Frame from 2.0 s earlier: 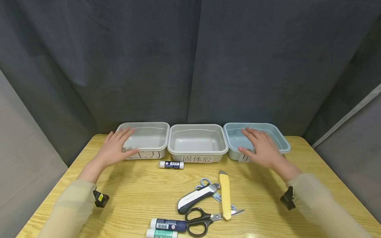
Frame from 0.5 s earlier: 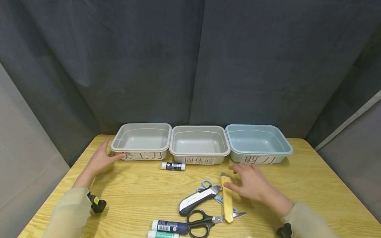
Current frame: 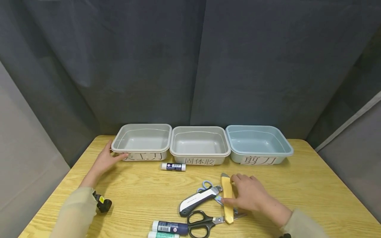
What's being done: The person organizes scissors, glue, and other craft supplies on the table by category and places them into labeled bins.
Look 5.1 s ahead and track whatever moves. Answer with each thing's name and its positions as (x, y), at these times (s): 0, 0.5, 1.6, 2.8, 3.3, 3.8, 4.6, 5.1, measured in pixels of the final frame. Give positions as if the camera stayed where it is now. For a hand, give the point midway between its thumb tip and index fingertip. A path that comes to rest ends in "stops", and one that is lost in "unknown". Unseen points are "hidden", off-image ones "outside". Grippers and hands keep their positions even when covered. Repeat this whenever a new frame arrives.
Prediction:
yellow utility knife: (227, 198) (228, 198) (227, 186) (215, 166) (207, 162) (201, 159) (190, 153) (183, 150)
right hand: (231, 189) (232, 196) (237, 192) (227, 167) (220, 163) (213, 159) (202, 153) (196, 150)

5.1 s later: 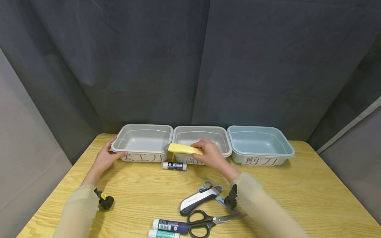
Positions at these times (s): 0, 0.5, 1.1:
yellow utility knife: (185, 149) (179, 146) (174, 144)
right hand: (197, 149) (192, 146) (187, 144)

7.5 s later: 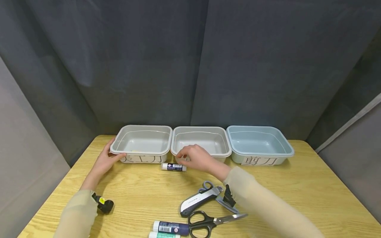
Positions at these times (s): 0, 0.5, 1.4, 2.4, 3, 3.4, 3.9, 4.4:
black and white utility knife: (200, 200) (200, 200) (200, 200) (200, 200) (200, 196) (197, 191) (192, 181) (182, 172)
right hand: (183, 158) (192, 165) (206, 187) (208, 195) (208, 190) (204, 184) (200, 175) (192, 167)

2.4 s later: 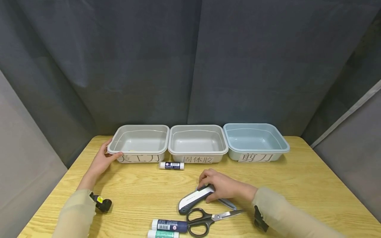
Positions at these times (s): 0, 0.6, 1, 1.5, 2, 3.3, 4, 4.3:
black and white utility knife: (198, 197) (198, 194) (195, 188) (190, 179) (180, 171) (160, 145) (157, 140) (155, 139)
right hand: (206, 193) (205, 187) (202, 182) (198, 173) (190, 165) (171, 144) (167, 139) (166, 138)

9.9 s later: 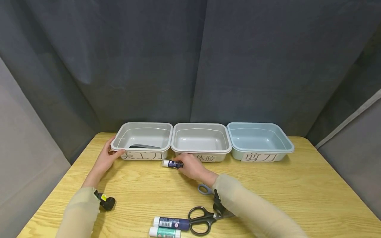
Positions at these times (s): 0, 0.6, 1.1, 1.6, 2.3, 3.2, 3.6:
small navy and white glue stick: (174, 165) (175, 167) (176, 168) (176, 169) (180, 168) (188, 159) (194, 149)
right hand: (182, 163) (182, 166) (183, 166) (183, 168) (187, 167) (196, 158) (201, 149)

